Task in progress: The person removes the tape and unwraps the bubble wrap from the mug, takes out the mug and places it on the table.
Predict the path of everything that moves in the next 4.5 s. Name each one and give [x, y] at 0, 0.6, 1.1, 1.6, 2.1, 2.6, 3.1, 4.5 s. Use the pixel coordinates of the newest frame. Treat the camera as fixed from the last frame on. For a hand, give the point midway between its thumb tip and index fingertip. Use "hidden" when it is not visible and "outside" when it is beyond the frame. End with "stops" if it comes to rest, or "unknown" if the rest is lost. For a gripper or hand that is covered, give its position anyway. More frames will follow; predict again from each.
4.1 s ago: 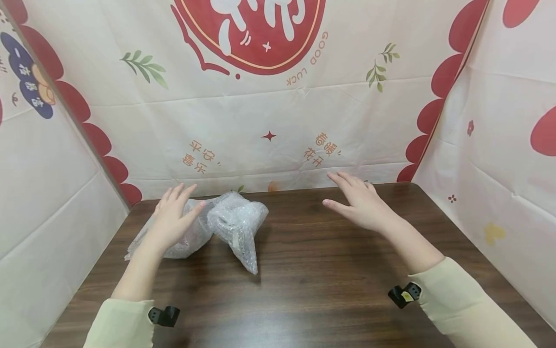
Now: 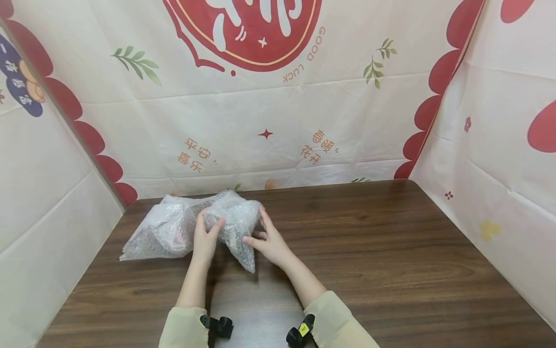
bubble wrap sheet around white mug: [235, 223] [236, 224] [239, 222] [242, 217] [249, 214] [255, 214] [265, 218] [290, 240]
white mug: [235, 219] [236, 220] [238, 218] [242, 214] [248, 211] [254, 211] [264, 215] [288, 237]
left hand: [226, 212] [226, 210] [230, 209] [234, 205] [239, 203] [244, 205] [257, 210] [280, 232]
right hand: [261, 221] [262, 221] [264, 217] [269, 212] [276, 209] [281, 209] [293, 212] [318, 235]

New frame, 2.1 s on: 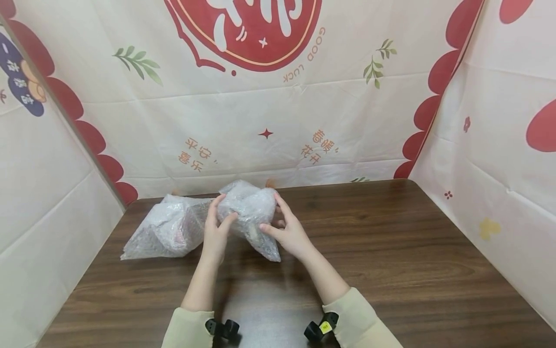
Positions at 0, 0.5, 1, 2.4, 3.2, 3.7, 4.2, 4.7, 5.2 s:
bubble wrap sheet around white mug: [249, 214] [255, 213] [266, 218] [290, 239] [296, 245] stops
white mug: [248, 211] [254, 210] [265, 214] [288, 236] [295, 242] stops
left hand: [239, 202] [245, 204] [257, 209] [280, 232] [287, 239] [286, 239] [286, 238] [284, 235] [286, 233]
right hand: [276, 208] [281, 208] [293, 212] [318, 235] [324, 241] [324, 242] [325, 241] [315, 246] [306, 252]

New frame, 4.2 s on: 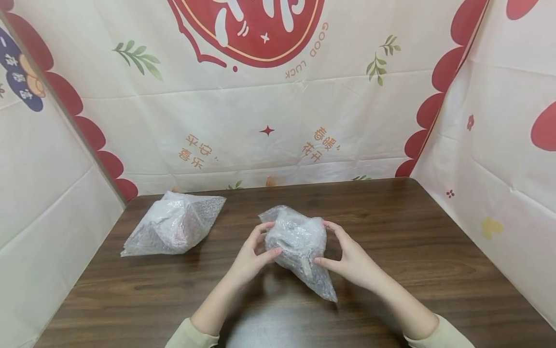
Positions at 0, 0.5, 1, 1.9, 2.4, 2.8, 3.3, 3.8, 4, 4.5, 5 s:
right hand: [327, 240] [317, 245] [307, 251] [301, 252] [305, 254] [306, 251] [307, 248] [309, 243] [306, 238] [307, 237] [322, 241]

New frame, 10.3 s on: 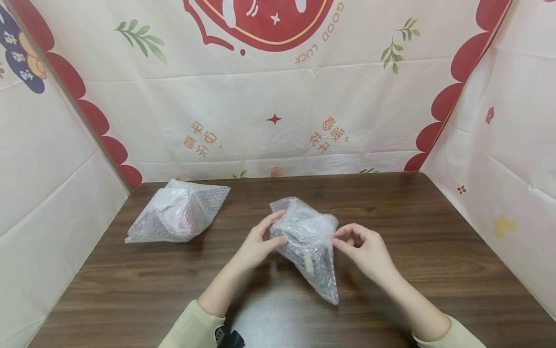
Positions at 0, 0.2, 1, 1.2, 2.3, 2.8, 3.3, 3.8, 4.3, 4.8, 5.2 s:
left hand: [295, 225] [295, 225] [296, 226] [296, 226] [307, 241] [305, 242] [307, 244] stops
right hand: [342, 239] [341, 232] [338, 236] [338, 237] [337, 233] [336, 236] [332, 231] [335, 234] [333, 244] stops

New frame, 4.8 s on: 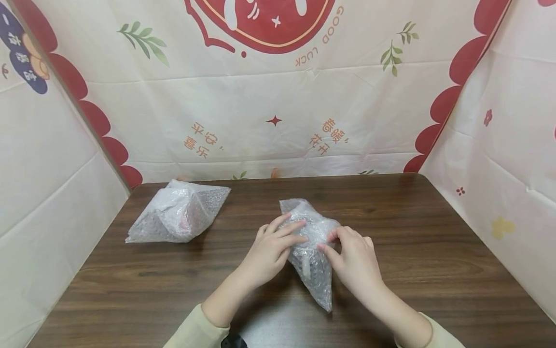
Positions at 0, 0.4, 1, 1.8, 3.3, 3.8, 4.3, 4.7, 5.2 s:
strip of clear tape: hidden hidden [334, 227] [346, 227] [333, 200] [311, 180] [284, 183] hidden hidden
left hand: [309, 243] [310, 242] [310, 242] [311, 238] [301, 223] [290, 216] [277, 212] [262, 199] [262, 206]
right hand: [333, 246] [333, 244] [343, 230] [356, 224] [343, 234] [344, 235] [351, 244] [356, 244] [357, 250]

